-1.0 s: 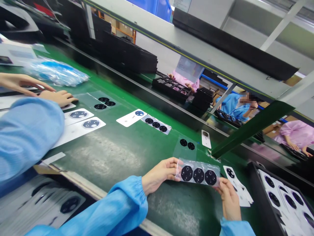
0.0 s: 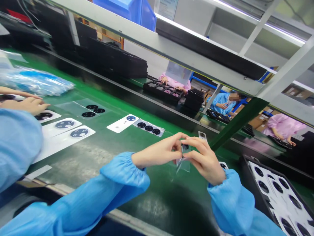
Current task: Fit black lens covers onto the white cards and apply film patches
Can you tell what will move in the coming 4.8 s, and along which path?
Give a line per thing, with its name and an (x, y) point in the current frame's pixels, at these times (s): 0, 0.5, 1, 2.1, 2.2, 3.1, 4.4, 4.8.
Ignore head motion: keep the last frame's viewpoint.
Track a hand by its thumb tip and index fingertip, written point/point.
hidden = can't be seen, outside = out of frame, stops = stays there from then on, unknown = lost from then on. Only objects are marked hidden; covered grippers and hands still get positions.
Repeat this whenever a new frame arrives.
clear sheet of six black lens covers: (181, 159) (197, 160) (216, 158) (178, 163) stops
clear protective film: (181, 159) (197, 160) (216, 158) (178, 163) stops
round black lens cover: hidden (189, 174) (204, 163) (172, 171) stops
round black lens cover: hidden (204, 176) (217, 170) (183, 174) stops
left hand: (182, 157)/(192, 142) (195, 141)/(190, 141) (186, 153)/(184, 144) (175, 146)/(174, 143) (175, 146)/(174, 143) (177, 145)/(176, 143) stops
right hand: (187, 156)/(182, 159) (209, 139)/(210, 137) (225, 151)/(224, 150) (184, 157)/(189, 156) (185, 156)/(189, 149) (176, 142)/(175, 145) (176, 145)/(175, 147) (176, 146)/(175, 147)

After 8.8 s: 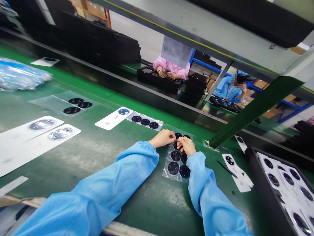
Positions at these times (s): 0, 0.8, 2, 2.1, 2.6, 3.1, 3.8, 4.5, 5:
clear protective film: (179, 160) (178, 161) (177, 161) (177, 161) (178, 160) (178, 158) (178, 161) (194, 177) (198, 189)
right hand: (177, 138)/(176, 138) (175, 139)/(175, 142) (175, 140)/(175, 141) (175, 140)/(175, 140) (177, 141)/(177, 143) (181, 143)/(179, 138) (186, 156)/(181, 156) (212, 203)/(204, 200) unknown

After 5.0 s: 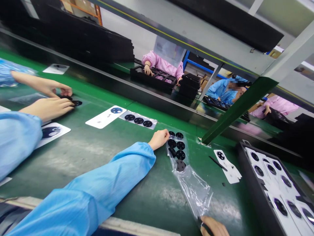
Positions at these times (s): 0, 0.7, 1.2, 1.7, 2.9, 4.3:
clear protective film: (188, 179) (194, 198) (189, 192) (189, 192) (191, 199) (197, 200)

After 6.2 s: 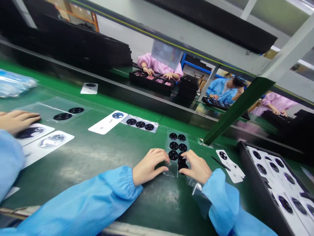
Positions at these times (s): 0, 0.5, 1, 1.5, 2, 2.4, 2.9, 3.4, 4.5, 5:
round black lens cover: (182, 164) (172, 167) stops
left hand: (169, 169)/(172, 163) (165, 173)/(168, 169) (167, 176)/(170, 169) (171, 155)/(170, 154) (170, 137)/(169, 133) (170, 137)/(170, 133) (171, 137)/(171, 133) (172, 138)/(172, 135) stops
right hand: (180, 170)/(180, 158) (173, 175)/(172, 162) (172, 174)/(171, 162) (193, 143)/(194, 145) (185, 141)/(186, 139) (185, 142)/(185, 141) stops

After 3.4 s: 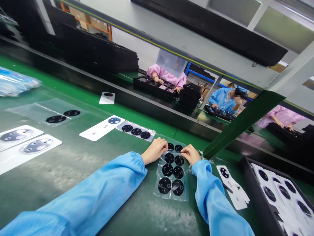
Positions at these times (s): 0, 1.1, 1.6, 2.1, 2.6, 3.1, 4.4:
left hand: (169, 150)/(169, 146) (170, 151)/(170, 148) (169, 151)/(169, 148) (169, 154)/(167, 154) (170, 150)/(169, 147) (169, 150)/(169, 147) (167, 149)/(166, 144)

